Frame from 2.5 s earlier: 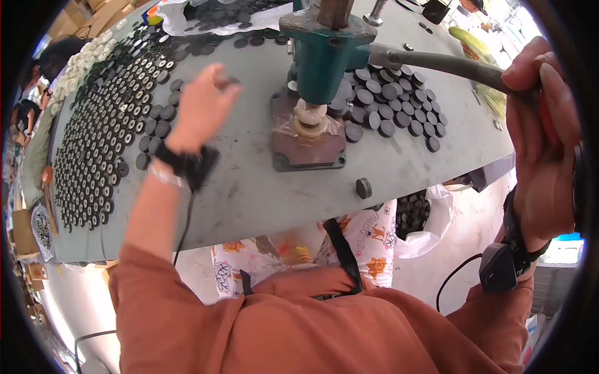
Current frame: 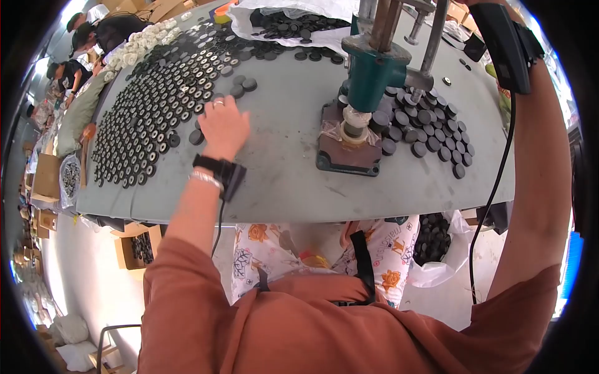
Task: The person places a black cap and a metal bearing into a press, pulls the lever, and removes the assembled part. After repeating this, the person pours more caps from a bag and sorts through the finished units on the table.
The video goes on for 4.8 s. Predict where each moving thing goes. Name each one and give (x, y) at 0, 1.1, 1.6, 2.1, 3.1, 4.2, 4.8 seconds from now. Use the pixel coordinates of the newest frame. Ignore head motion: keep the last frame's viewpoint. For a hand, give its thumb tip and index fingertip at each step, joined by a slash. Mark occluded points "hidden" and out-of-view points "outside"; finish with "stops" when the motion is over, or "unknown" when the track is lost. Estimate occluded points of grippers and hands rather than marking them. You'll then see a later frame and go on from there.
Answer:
metal press lever with red knob: (435, 33) (424, 51) (436, 56) (455, 64) (469, 103) (452, 119) (461, 54)
black round cap: hidden (265, 145) (354, 130) (358, 127) hidden hidden hidden
black round cap: hidden (279, 116) (279, 116) (279, 116) (359, 129) (356, 123) hidden
black round cap: (239, 80) (239, 80) (239, 80) (239, 80) (239, 80) (247, 80) (340, 124)
left hand: (255, 112)/(242, 101) (268, 155)/(266, 132) (358, 139)/(340, 100) (365, 137)/(339, 96) (354, 139)/(328, 97) (267, 96)/(251, 88) (340, 130)/(333, 103)

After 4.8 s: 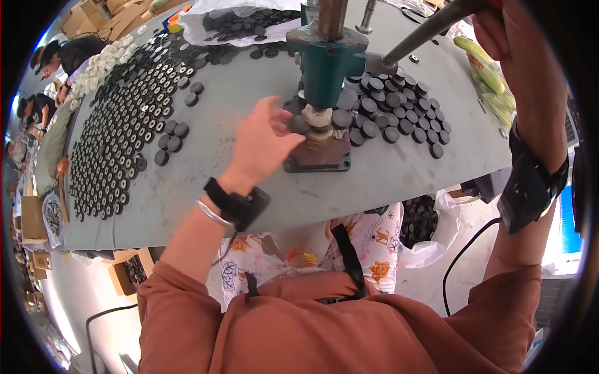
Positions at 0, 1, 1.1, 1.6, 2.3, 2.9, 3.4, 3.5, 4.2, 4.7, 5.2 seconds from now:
metal press lever with red knob: (431, 28) (450, 63) (439, 94) (410, 126) (445, 65) (459, 67) (456, 84) (435, 110) (430, 98) (445, 74) (436, 102)
black round cap: (299, 123) (325, 126) (316, 129) (317, 124) hidden hidden hidden hidden hidden hidden hidden
black round cap: (174, 144) (174, 144) (174, 144) (197, 145) (228, 147) (324, 132) (322, 125) (320, 125) (320, 125) hidden hidden
black round cap: (182, 130) (182, 130) (182, 130) (182, 130) (182, 130) (182, 130) (182, 130) (182, 130) (193, 127) (316, 128) (319, 127)
left hand: (302, 128)/(290, 100) (332, 129)/(296, 95) (323, 132)/(287, 97) (192, 145)/(173, 133) (225, 151)/(224, 146) (325, 139)/(307, 104) (319, 131)/(296, 94) (293, 131)/(269, 95) (204, 133)/(195, 122) (325, 136)/(297, 97) (311, 139)/(284, 95)

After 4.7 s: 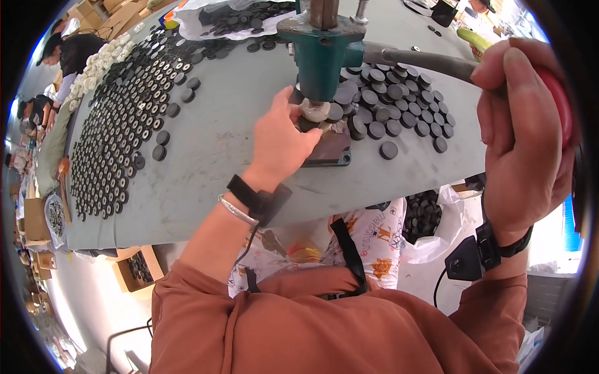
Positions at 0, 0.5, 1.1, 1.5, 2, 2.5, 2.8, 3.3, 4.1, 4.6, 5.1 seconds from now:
metal press lever with red knob: (440, 63) (431, 92) (410, 125) (423, 95) (448, 41) (437, 41) (445, 44) (409, 123) (442, 67) (405, 6) (450, 51)
black round cap: (187, 95) (187, 95) (189, 94) (210, 93) (316, 120) (320, 122) (323, 122) (320, 121) hidden hidden hidden
black round cap: (193, 83) (193, 83) (193, 83) (193, 83) (193, 83) (193, 83) (193, 83) (193, 83) (231, 91) (307, 119) (316, 121)
left hand: (320, 131)/(290, 91) (305, 134)/(277, 90) (200, 99)/(186, 97) (230, 97)/(218, 86) (330, 128)/(298, 89) (319, 128)/(284, 89) (319, 124)/(281, 90) (238, 127)/(217, 105) (238, 99)/(234, 93) (316, 130)/(289, 93) (309, 133)/(283, 92)
right hand: (521, 67)/(500, 53) (484, 150)/(495, 135) (399, 230)/(419, 228) (442, 198)/(469, 183) (511, 17)/(488, 0) (499, 10)/outside (503, 21)/(488, 11) (395, 216)/(412, 218) (524, 56)/(505, 56) unknown

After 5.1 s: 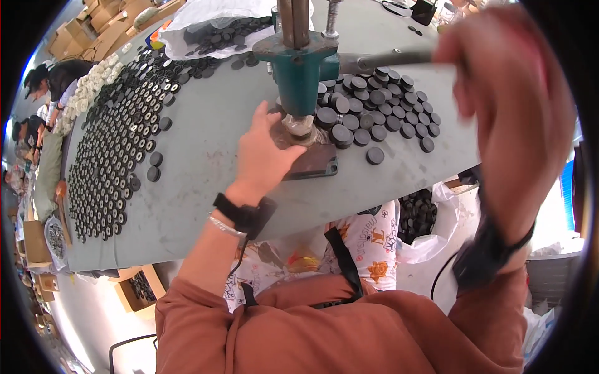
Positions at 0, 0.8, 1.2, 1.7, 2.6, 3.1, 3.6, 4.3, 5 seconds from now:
metal press lever with red knob: (407, 58) (367, 116) (397, 48) (406, 50) (370, 120) (399, 53) (400, 54) (374, 127) (399, 40)
black round cap: (153, 174) (221, 156) (268, 147) (297, 133) (295, 136) (295, 136) hidden hidden hidden
black round cap: (155, 159) (155, 159) (155, 159) (155, 159) (155, 159) (187, 151) (300, 137) (291, 133) (291, 133)
black round cap: (165, 123) (165, 123) (165, 123) (165, 123) (165, 123) (165, 123) (165, 123) (165, 123) (178, 109)
left hand: (294, 147)/(266, 110) (167, 165)/(152, 162) (271, 154)/(249, 125) (308, 137)/(274, 101) (165, 189)/(144, 183) (195, 157)/(183, 143) (303, 141)/(284, 114) (241, 157)/(225, 129) (185, 117)/(177, 112)
right hand: (458, 43)/(456, 46) (434, 191)/(452, 174) (475, 21)/(458, 19) (480, 40)/(465, 38) (426, 187)/(441, 181) (473, 38)/(463, 28) (472, 61)/(466, 51) (371, 218)/(386, 220) outside

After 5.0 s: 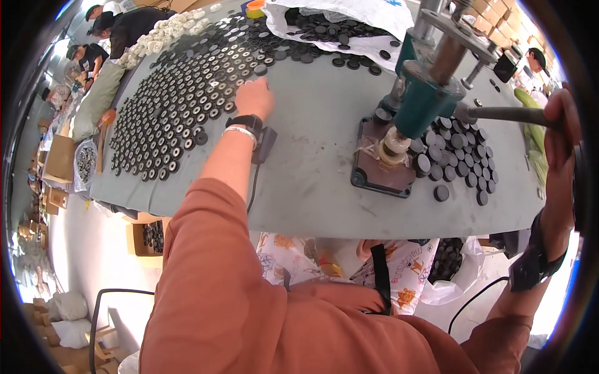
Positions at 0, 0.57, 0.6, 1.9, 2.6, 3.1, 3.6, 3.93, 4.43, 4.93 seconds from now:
metal press lever with red knob: (510, 114) (507, 109) (507, 109) (508, 201) (502, 199) (471, 192) (475, 91) (466, 81) stops
black round cap: (263, 84) (374, 148) (376, 148) (380, 145) (379, 146) (384, 151) (381, 146) (337, 164) (377, 219) (397, 218)
left hand: (266, 94)/(258, 86) (385, 157)/(364, 118) (387, 157)/(366, 119) (384, 157)/(353, 115) (389, 155)/(357, 114) (362, 162)/(341, 120) (384, 156)/(375, 134) (343, 169)/(340, 156) (369, 222)/(378, 208) (395, 215)/(399, 208)

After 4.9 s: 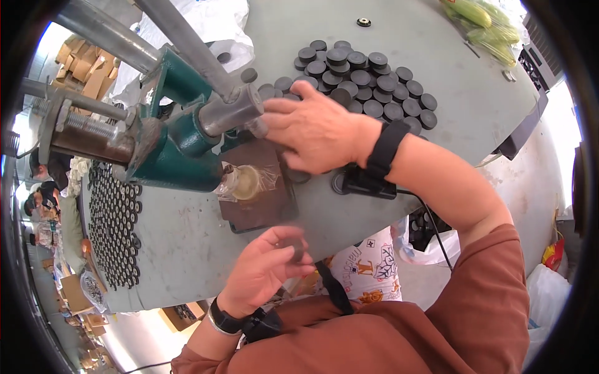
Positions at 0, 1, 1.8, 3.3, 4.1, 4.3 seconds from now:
black round cap: (291, 250) (328, 214) (304, 200) (295, 197) (300, 202) (303, 206)
black round cap: hidden (319, 128) (318, 139) (340, 167) (349, 174) (349, 177)
left hand: (286, 248)/(298, 230) (334, 217)/(338, 192) (277, 197)/(312, 187) (269, 196)/(307, 187) (311, 218)/(295, 184) (313, 221)/(296, 185)
right hand: (290, 153)/(277, 138) (327, 143)/(330, 123) (329, 155)/(312, 121) (362, 148)/(339, 161) (363, 156)/(351, 171) (363, 159)/(354, 173)

